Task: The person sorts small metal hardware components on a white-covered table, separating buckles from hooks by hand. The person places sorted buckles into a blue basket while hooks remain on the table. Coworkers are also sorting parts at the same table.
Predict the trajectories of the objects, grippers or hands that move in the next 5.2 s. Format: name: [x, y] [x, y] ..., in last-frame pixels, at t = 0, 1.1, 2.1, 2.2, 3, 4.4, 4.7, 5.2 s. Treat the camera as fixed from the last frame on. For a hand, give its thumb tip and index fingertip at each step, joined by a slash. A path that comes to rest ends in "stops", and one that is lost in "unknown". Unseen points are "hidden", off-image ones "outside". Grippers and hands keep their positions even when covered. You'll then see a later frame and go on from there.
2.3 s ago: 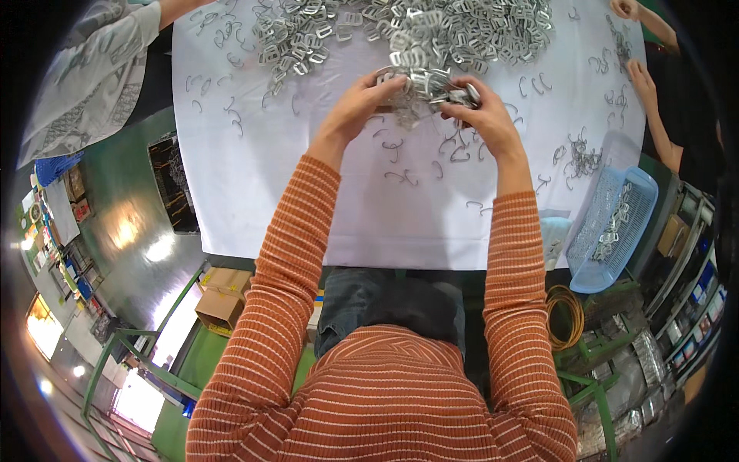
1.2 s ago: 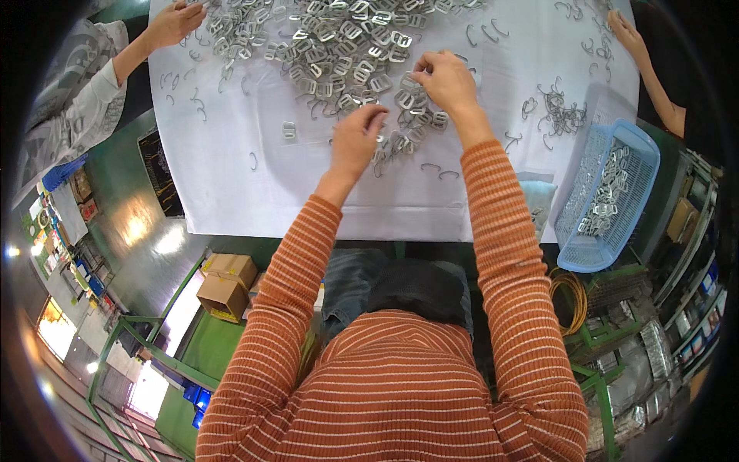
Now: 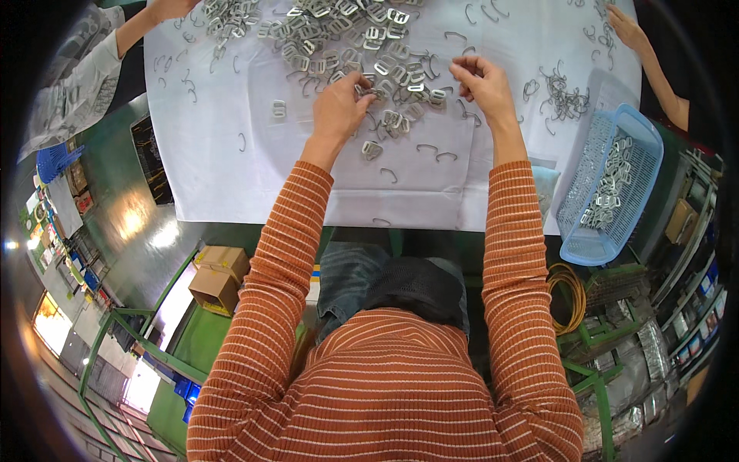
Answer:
handful of metal buckles: hidden [421, 58] [389, 61] [382, 64] [518, 147] [446, 79] [486, 100] [495, 122]
handful of metal buckles: hidden [314, 102] [331, 49] [335, 51] [382, 72] [382, 74] [340, 99] [351, 118]
left hand: [376, 95]/[364, 89] [323, 82]/[327, 89] [355, 35]/[343, 34] [365, 35]/[347, 30] [404, 80]/[393, 74] [405, 76]/[388, 69] [352, 74]/[357, 78] [377, 105]/[376, 103]
right hand: [452, 72]/[453, 65] [407, 52]/[423, 48] [376, 67]/[381, 58] [373, 70]/[379, 60] [506, 115]/[505, 118] [428, 72]/[440, 67] [466, 73]/[461, 80] [476, 92]/[474, 97]

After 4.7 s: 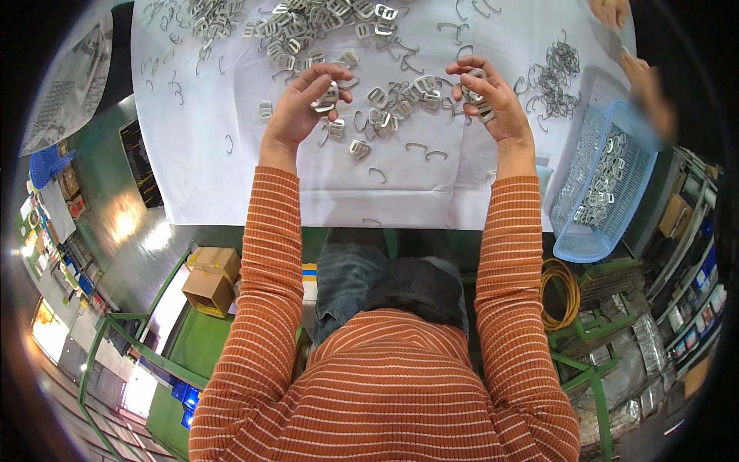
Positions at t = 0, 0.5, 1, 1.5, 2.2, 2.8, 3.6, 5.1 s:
handful of metal buckles: [477, 97] [486, 120] [470, 108] [455, 113] [417, 115] [360, 119] [407, 115] hidden
handful of metal buckles: [326, 98] [338, 117] [392, 113] [325, 67] [359, 64] [302, 126] [357, 154] hidden
left hand: [337, 73]/[343, 76] [364, 104]/[363, 101] [407, 118]/[394, 109] [343, 66]/[333, 61] [366, 65]/[354, 54] [319, 119]/[322, 120] [378, 154]/[368, 154] [390, 108]/[379, 91]
right hand: [455, 69]/[451, 76] [466, 89]/[464, 94] [441, 106]/[450, 107] [436, 88]/[433, 85] [386, 110]/[386, 106] [353, 130]/[362, 115] [401, 122]/[405, 112] [559, 143]/[552, 139]

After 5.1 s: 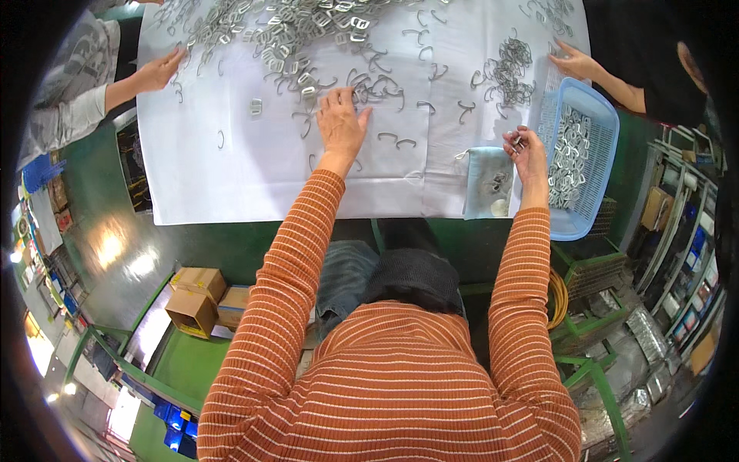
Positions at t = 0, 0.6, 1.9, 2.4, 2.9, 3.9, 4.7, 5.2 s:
pile of wire hooks: [508, 74] [508, 74] [508, 74] [508, 74] [508, 74] [508, 74] [504, 76] [485, 84]
handful of metal buckles: hidden [274, 114] [245, 94] [249, 95] [258, 115] hidden hidden hidden
handful of metal buckles: hidden hidden [349, 80] [358, 109] [326, 99] hidden hidden hidden
left hand: [363, 106]/[354, 91] [275, 94]/[281, 96] [249, 67]/[255, 68] [255, 71]/[260, 75] [263, 115]/[253, 118] [507, 63]/[508, 53] [515, 57]/[522, 51] [486, 75]/[504, 66]
right hand: [519, 127]/[513, 125] [484, 97]/[476, 95] [337, 68]/[339, 69] [337, 98]/[341, 100] [314, 104]/[324, 106] [540, 144]/[552, 132] [499, 107]/[522, 98] [486, 91]/[512, 74]

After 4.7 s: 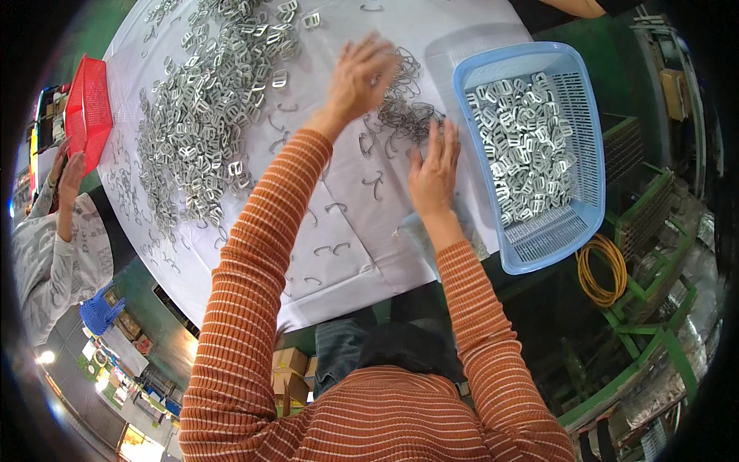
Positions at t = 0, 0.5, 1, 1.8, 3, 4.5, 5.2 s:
pile of wire hooks: [402, 106] [385, 134] [376, 154] [293, 213] stops
left hand: [397, 76]/[403, 58] [377, 127]/[390, 99] [362, 168]/[368, 133] [303, 212]/[298, 207] [350, 217]/[343, 220] [337, 223]/[334, 225] [343, 221]/[338, 218]
right hand: [416, 148]/[435, 121] [390, 143]/[403, 103] [375, 171]/[382, 131] [384, 112]/[390, 103] [320, 136]/[320, 129] [393, 164]/[400, 157] [349, 176]/[360, 166]

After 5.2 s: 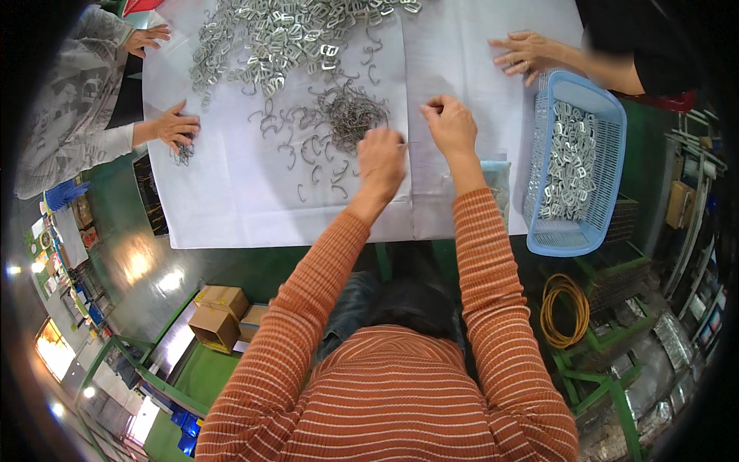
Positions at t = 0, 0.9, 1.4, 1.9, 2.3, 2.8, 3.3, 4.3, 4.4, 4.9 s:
pile of wire hooks: [352, 117] [352, 117] [297, 149] [284, 156] [269, 160] [242, 147] [154, 183] stops
left hand: [402, 145]/[399, 140] [281, 133]/[265, 121] [283, 155]/[280, 139] [253, 210]/[249, 196] [325, 238]/[332, 223] [263, 149]/[258, 128] [162, 187]/[154, 178] [194, 182]/[188, 167] [177, 189]/[170, 177] [196, 187]/[187, 171]
right hand: [427, 109]/[436, 107] [367, 78]/[373, 59] [292, 143]/[289, 117] [296, 147]/[305, 121] [282, 157]/[285, 134] [355, 183]/[358, 169] [311, 119]/[317, 94] [283, 189]/[280, 168] [281, 194]/[277, 174] [277, 187]/[275, 169]

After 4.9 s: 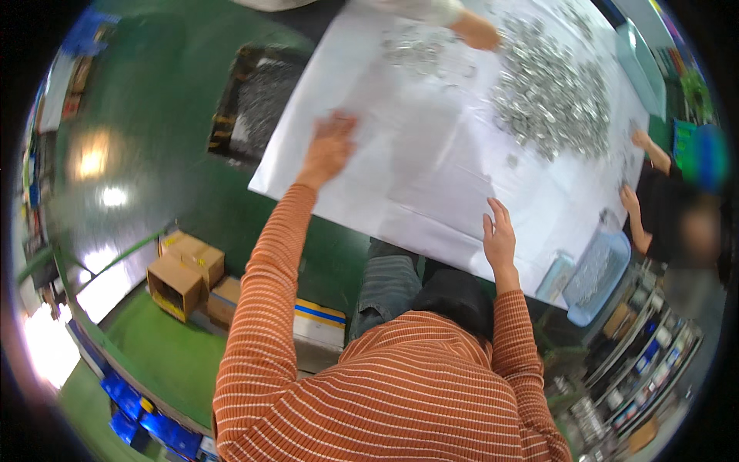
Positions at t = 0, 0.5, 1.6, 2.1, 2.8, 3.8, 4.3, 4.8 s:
handful of metal buckles: hidden hidden [560, 218] [551, 200] [564, 192] [574, 217] [566, 204] [562, 227]
handful of metal buckles: hidden hidden hidden hidden [518, 169] [522, 165] [522, 168] [531, 144]
left hand: [346, 142]/[350, 118] [458, 115]/[460, 105] [498, 164]/[505, 154] [539, 187]/[546, 176] [524, 177]/[519, 171] [532, 171]/[523, 165] [530, 177]/[520, 173] [546, 142]/[540, 140]
right hand: [489, 217]/[492, 201] [528, 191]/[546, 179] [559, 218]/[559, 213] [551, 202]/[554, 195] [561, 187]/[559, 183] [579, 209]/[574, 204] [565, 194]/[563, 195] [563, 214]/[560, 217]

